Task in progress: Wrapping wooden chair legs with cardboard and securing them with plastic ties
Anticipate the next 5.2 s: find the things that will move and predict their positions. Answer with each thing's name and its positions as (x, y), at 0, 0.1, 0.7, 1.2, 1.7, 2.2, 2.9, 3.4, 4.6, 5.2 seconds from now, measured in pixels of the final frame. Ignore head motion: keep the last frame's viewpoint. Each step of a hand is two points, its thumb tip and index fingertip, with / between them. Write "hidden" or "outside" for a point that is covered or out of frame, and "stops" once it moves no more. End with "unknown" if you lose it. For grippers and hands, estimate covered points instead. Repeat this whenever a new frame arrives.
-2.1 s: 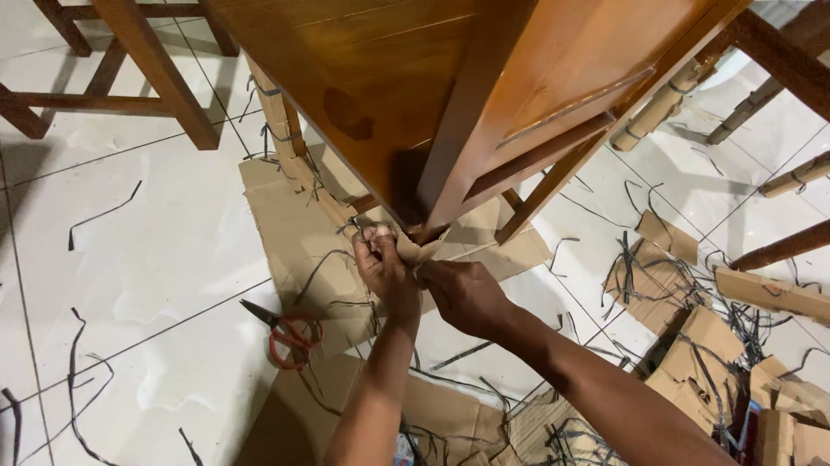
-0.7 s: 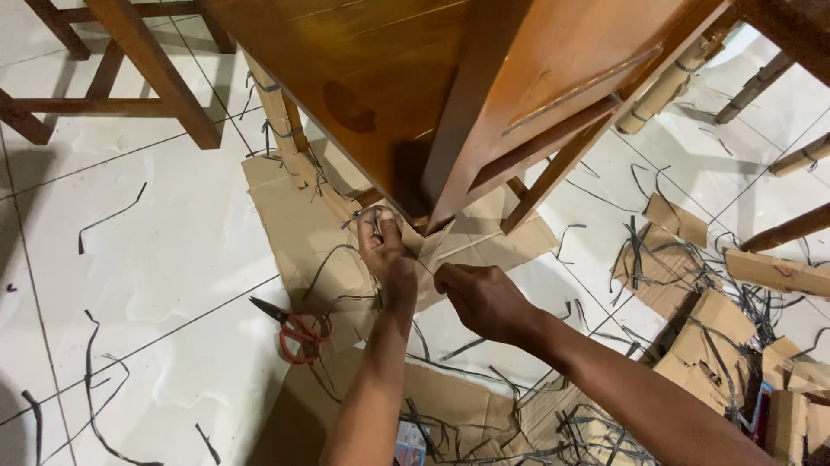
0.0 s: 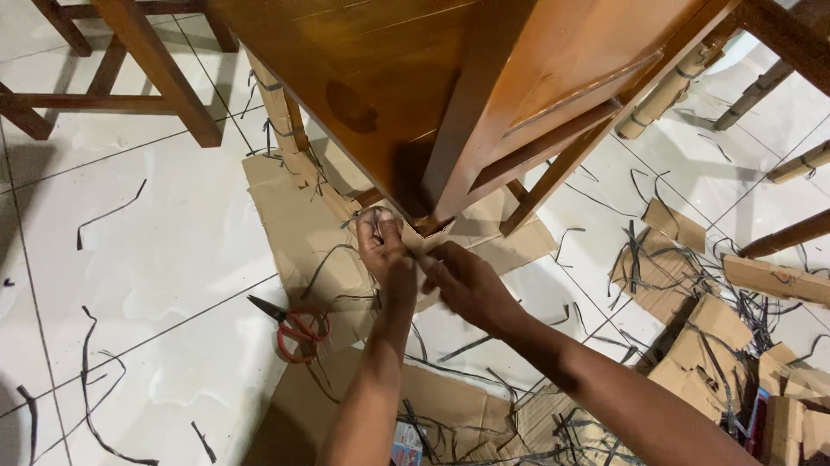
left hand: (388, 213)/(396, 229) (390, 211)/(398, 229) (371, 268)/(375, 266) (412, 274)/(419, 273) (408, 275)/(417, 274) (413, 273)/(416, 257) (412, 265)/(413, 261) (412, 266)/(414, 257) (407, 267)/(409, 265) (404, 269)/(406, 266)
right hand: (422, 259)/(420, 266) (424, 257)/(424, 260) (431, 257)/(425, 261) (435, 263)/(427, 263) (430, 275)/(419, 264) (425, 268)/(419, 264) stops

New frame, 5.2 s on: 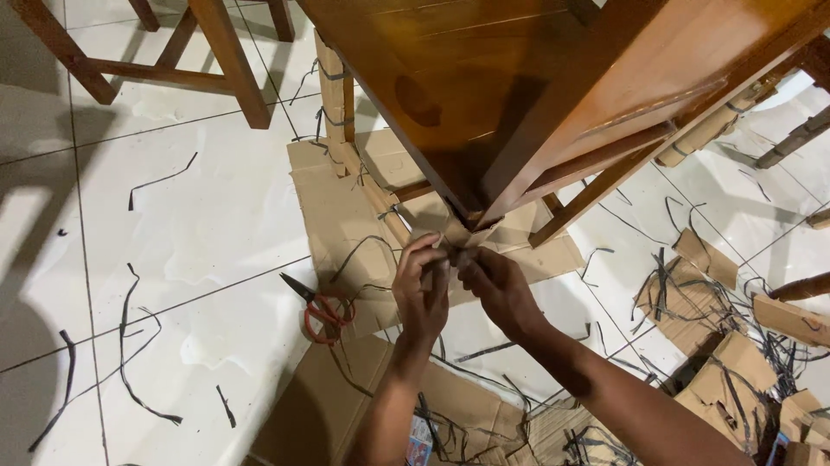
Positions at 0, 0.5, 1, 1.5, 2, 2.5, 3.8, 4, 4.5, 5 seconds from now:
left hand: (443, 259)/(445, 256) (447, 262)/(449, 259) (448, 257)/(447, 257) (430, 250)/(434, 251) (420, 241)/(428, 240) (427, 234)/(433, 235) (424, 233)/(429, 233) (410, 237)/(418, 232) (459, 265)/(445, 241) (472, 252)/(459, 219)
right hand: (466, 260)/(460, 272) (457, 253)/(459, 273) (459, 254)/(456, 273) (468, 259)/(471, 271) (479, 267)/(473, 266) (476, 283)/(471, 279) (448, 358)/(449, 355) (448, 332)/(445, 319) (464, 359)/(462, 350) (504, 333)/(502, 326)

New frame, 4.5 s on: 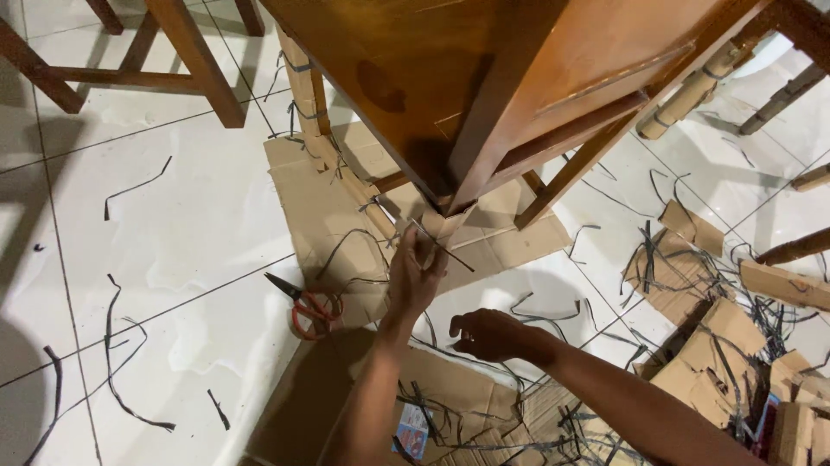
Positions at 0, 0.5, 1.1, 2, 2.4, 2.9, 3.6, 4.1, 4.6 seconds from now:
long black plastic tie: (456, 346) (456, 346) (456, 346) (516, 319) (505, 323) (497, 270) (448, 278) (414, 286) (415, 302)
left hand: (444, 252)/(428, 229) (453, 237)/(438, 206) (459, 243)/(455, 221) (456, 248)/(457, 232) (456, 250)/(451, 228) (447, 270)/(414, 231) (441, 260)/(415, 243) (428, 264)/(402, 239) (410, 263)/(412, 246)
right hand: (456, 345)/(453, 336) (495, 317)/(493, 310) (545, 315)/(543, 309) (530, 345)/(521, 337) (487, 354)/(483, 346) (495, 289)/(485, 288) (458, 246)/(457, 242) (423, 270)/(432, 263) (397, 273)/(408, 267)

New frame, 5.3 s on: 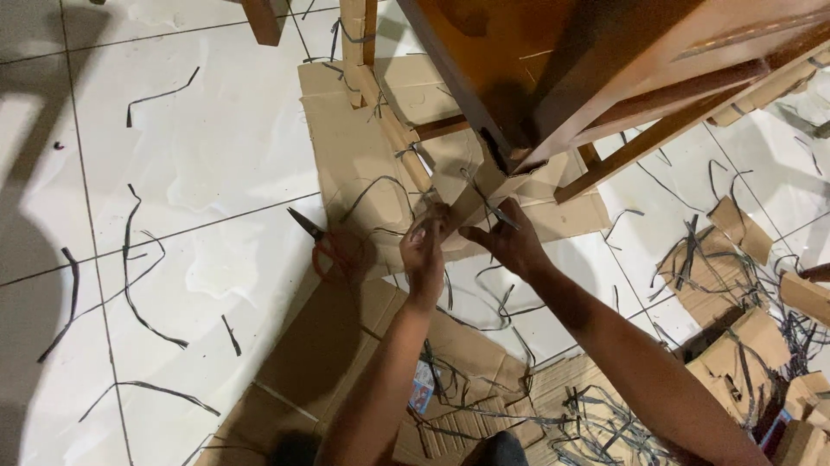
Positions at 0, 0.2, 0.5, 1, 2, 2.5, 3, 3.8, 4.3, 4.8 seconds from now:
long black plastic tie: (467, 237) (465, 235) (459, 241) (450, 238) (454, 244) (460, 241) (458, 237) (460, 232) (466, 234) (469, 231)
left hand: (436, 217)/(440, 207) (439, 223)/(446, 223) (451, 233)/(457, 238) (443, 236)/(449, 233) (453, 239)/(451, 244) (454, 239)/(453, 245) (457, 233)/(458, 241) (460, 238)/(457, 244) (460, 232)/(454, 244) (462, 233)/(459, 237)
right hand: (454, 228)/(477, 201) (490, 228)/(495, 229) (476, 260)/(467, 247) (460, 259)/(452, 251) (489, 231)/(519, 223) (469, 227)/(468, 224) (467, 228)/(466, 227) (471, 233)/(470, 229) (472, 247)/(471, 241) (475, 228)/(474, 232)

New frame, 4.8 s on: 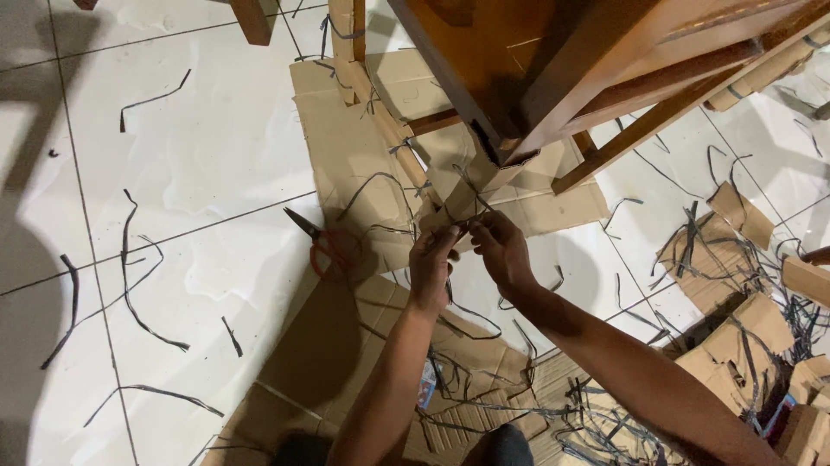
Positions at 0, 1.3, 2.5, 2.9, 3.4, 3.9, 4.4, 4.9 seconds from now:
left hand: (458, 228)/(455, 232) (456, 226)/(458, 227) (471, 230)/(470, 227) (468, 229)/(469, 226) (469, 235)/(469, 227) (439, 231)/(450, 231) (450, 233)/(449, 235) (447, 227)/(443, 235)
right hand: (471, 222)/(470, 226) (462, 216)/(465, 216) (464, 266)/(463, 267) (455, 267)/(454, 267) (461, 227)/(462, 220) (466, 230)/(463, 226) (467, 231)/(461, 228) (469, 237)/(463, 234)

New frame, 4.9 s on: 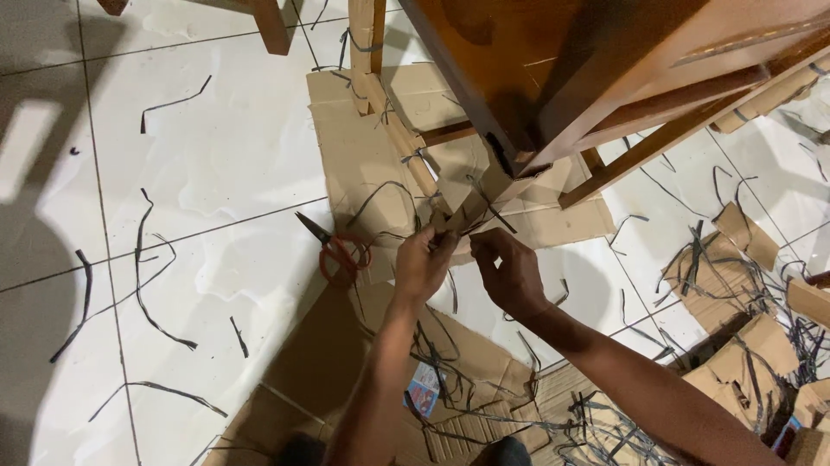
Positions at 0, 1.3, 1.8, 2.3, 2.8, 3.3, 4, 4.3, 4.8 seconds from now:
long black plastic tie: (466, 234) (454, 278) (455, 281) (452, 279) (446, 284) (451, 275) (452, 270) (447, 275) (446, 277)
right hand: (478, 246)/(473, 243) (462, 422)/(452, 414) (473, 339)/(467, 338) (454, 272)/(455, 289) (435, 413)/(458, 416) (456, 364)/(458, 369) (452, 276)/(452, 292) (446, 314)/(455, 327) (440, 340)/(463, 351)

